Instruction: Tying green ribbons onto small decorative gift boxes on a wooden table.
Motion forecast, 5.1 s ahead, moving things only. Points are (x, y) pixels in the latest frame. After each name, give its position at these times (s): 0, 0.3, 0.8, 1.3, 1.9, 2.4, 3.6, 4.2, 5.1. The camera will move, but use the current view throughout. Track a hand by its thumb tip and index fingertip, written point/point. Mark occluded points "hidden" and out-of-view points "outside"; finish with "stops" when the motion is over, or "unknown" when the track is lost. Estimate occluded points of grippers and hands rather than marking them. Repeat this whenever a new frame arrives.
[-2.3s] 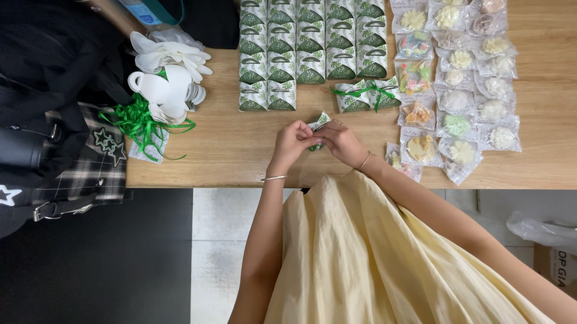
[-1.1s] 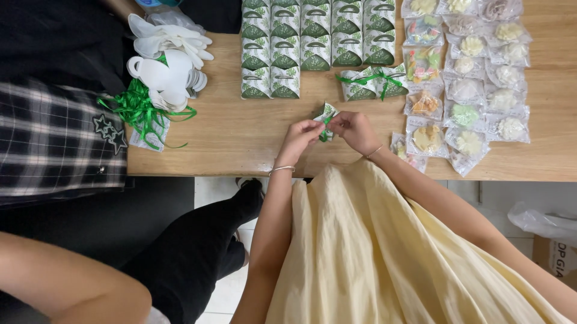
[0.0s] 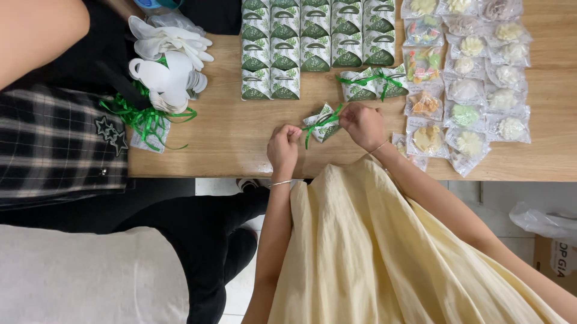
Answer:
green and white gift box: (322, 123) (321, 125) (327, 96) (319, 90) stops
green and white gift box: (285, 84) (285, 84) (285, 84) (285, 84) (285, 84) (285, 84) (281, 87) (334, 133) (336, 134)
green ribbon: (320, 123) (319, 127) (326, 100) (318, 87) (309, 84) stops
green ribbon: hidden hidden hidden hidden hidden (148, 129) (357, 139) (336, 124) (338, 127)
left hand: (300, 129)/(296, 131) (314, 131)/(298, 114) (319, 113)/(320, 85) (315, 107)/(313, 71) (175, 134)/(155, 124) (165, 135)/(163, 129) (280, 89)/(277, 71) (331, 130)/(323, 128) (333, 131)/(336, 120)
right hand: (342, 121)/(345, 119) (346, 125)/(347, 122) (361, 134)/(358, 131) (360, 135)/(355, 131) (363, 131)/(360, 128) (366, 133)/(363, 129) (359, 116)/(352, 123) (344, 126)/(341, 129) (343, 129)/(342, 130)

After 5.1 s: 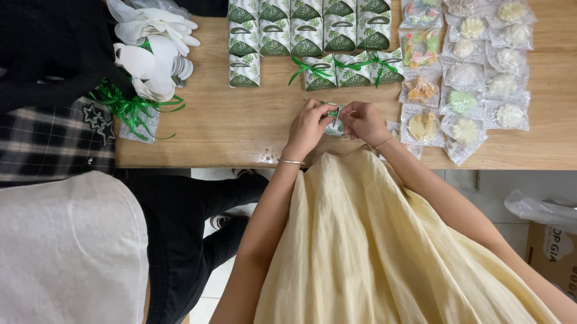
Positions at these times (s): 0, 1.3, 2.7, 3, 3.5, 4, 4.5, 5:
green ribbon: (337, 113) (337, 116) (345, 93) (341, 97) (344, 95) (343, 112) (338, 113) (328, 112)
left hand: (332, 118)/(335, 106) (316, 114)/(312, 118) (341, 101)/(336, 96) (339, 100)/(337, 98) (341, 103)/(342, 101) (344, 105)/(340, 106) (333, 103)/(333, 106) (292, 103)/(289, 107)
right hand: (341, 116)/(341, 117) (362, 121)/(359, 117) (350, 98)/(350, 92) (346, 98)/(346, 95) (348, 102)/(352, 91) (348, 109)/(344, 100) (348, 113)/(342, 104) (367, 116)/(369, 118)

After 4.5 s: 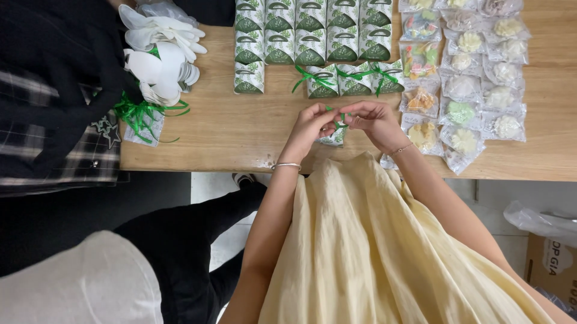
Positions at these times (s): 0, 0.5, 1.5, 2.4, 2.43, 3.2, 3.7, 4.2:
green and white gift box: (333, 133) (331, 132) (331, 128) (323, 131) (324, 131) (325, 123) (344, 115) (344, 121)
green ribbon: (339, 119) (329, 118) (329, 133) (323, 138) (324, 138) (324, 127) (346, 120) (347, 131)
left hand: (334, 110)/(334, 112) (295, 108)/(291, 113) (281, 121)/(279, 124) (318, 151)/(307, 142) (319, 150)/(309, 141) (317, 132)/(315, 134) (334, 118)/(329, 121) (342, 136)/(341, 138)
right hand: (349, 119)/(344, 111) (368, 123)/(370, 124) (369, 132)/(372, 132) (333, 144)/(334, 132) (332, 144)/(333, 133) (332, 132)/(337, 128) (354, 127)/(353, 125) (359, 128)/(356, 127)

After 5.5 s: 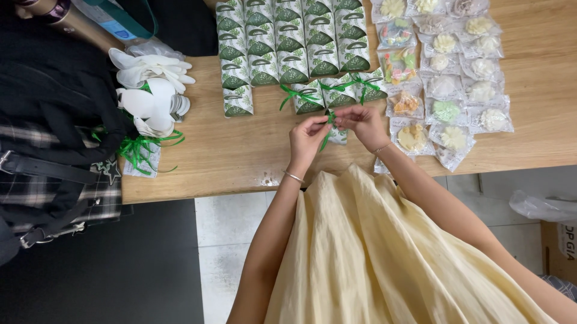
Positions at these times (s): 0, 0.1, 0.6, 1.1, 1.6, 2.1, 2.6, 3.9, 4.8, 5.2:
green ribbon: (329, 122) (330, 123) (329, 122) (328, 129) (327, 132) (326, 139) (327, 130) (330, 139) (327, 138) (327, 134)
left hand: (329, 125)/(328, 118) (330, 127)/(328, 118) (329, 126)/(324, 121) (327, 127)/(323, 123) (325, 130)/(323, 119) (320, 132)/(319, 128) (326, 131)/(323, 128) (324, 140)/(326, 140) (317, 144)/(313, 145) (314, 140)/(309, 141)
right hand: (340, 120)/(337, 113) (340, 122)/(336, 115) (338, 123)/(334, 116) (336, 126)/(327, 120) (335, 128)/(329, 123) (341, 138)/(319, 126) (339, 133)/(331, 124) (337, 138)/(334, 139) (343, 132)/(342, 128) (343, 128)/(343, 127)

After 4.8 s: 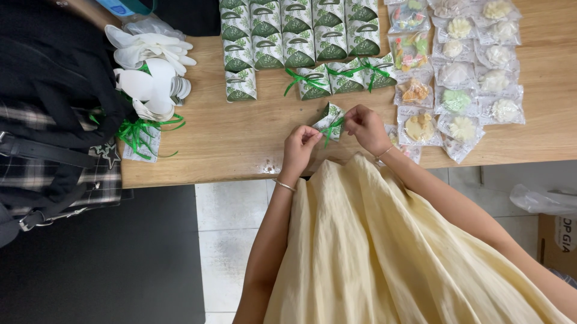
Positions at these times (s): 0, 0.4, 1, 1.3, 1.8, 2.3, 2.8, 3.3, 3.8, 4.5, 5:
green and white gift box: (330, 122) (330, 120) (333, 118) (328, 124) (279, 89) (278, 83) (279, 78) stops
green and white gift box: (241, 86) (241, 86) (241, 86) (241, 86) (241, 86) (241, 86) (238, 89) (298, 123) (331, 116) stops
green ribbon: (330, 128) (330, 124) (329, 122) (315, 117) (273, 91) (272, 80) (271, 75) stops
green ribbon: hidden hidden hidden hidden hidden hidden hidden hidden hidden (134, 116) (160, 113)
left hand: (320, 134)/(317, 135) (317, 130)/(312, 131) (337, 141)/(318, 102) (324, 135)/(310, 110) (268, 100)/(268, 79) (259, 103)/(263, 65) (240, 103)/(232, 78) (301, 131)/(293, 110) (297, 113)/(280, 93) (148, 132)/(141, 122) (180, 119)/(178, 114)
right hand: (347, 122)/(346, 118) (348, 118)/(348, 117) (368, 111)/(370, 108) (364, 116)/(364, 113) (364, 119)/(363, 117) (363, 120)/(361, 117) (363, 118)/(361, 116) (358, 117)/(356, 115) (351, 110)/(348, 109) (356, 110)/(353, 108) (356, 108)/(353, 106)

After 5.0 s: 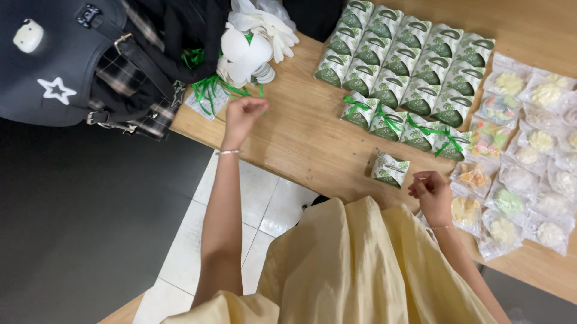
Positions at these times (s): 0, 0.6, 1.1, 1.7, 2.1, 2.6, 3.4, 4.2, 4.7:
green and white gift box: (389, 169) (389, 169) (389, 169) (394, 185) (393, 184) (393, 185) (404, 185) (415, 173) (424, 179)
green ribbon: (252, 94) (361, 183) (391, 214) (392, 210) (394, 209) (394, 207) (416, 177) (458, 156) (458, 160)
left hand: (265, 107)/(265, 103) (411, 194)/(409, 185) (394, 166)/(394, 161) (408, 175)/(402, 171) (407, 170)/(400, 167) (408, 180)/(400, 174) (441, 130)/(431, 126) (471, 146)/(462, 131) (486, 143)/(479, 126)
right hand: (418, 181)/(416, 178) (423, 188)/(416, 182) (411, 200)/(405, 201) (399, 195)/(392, 195) (401, 195)/(397, 191) (402, 193)/(398, 190) (431, 195)/(420, 186) (456, 163)/(444, 162) (459, 162)/(447, 159)

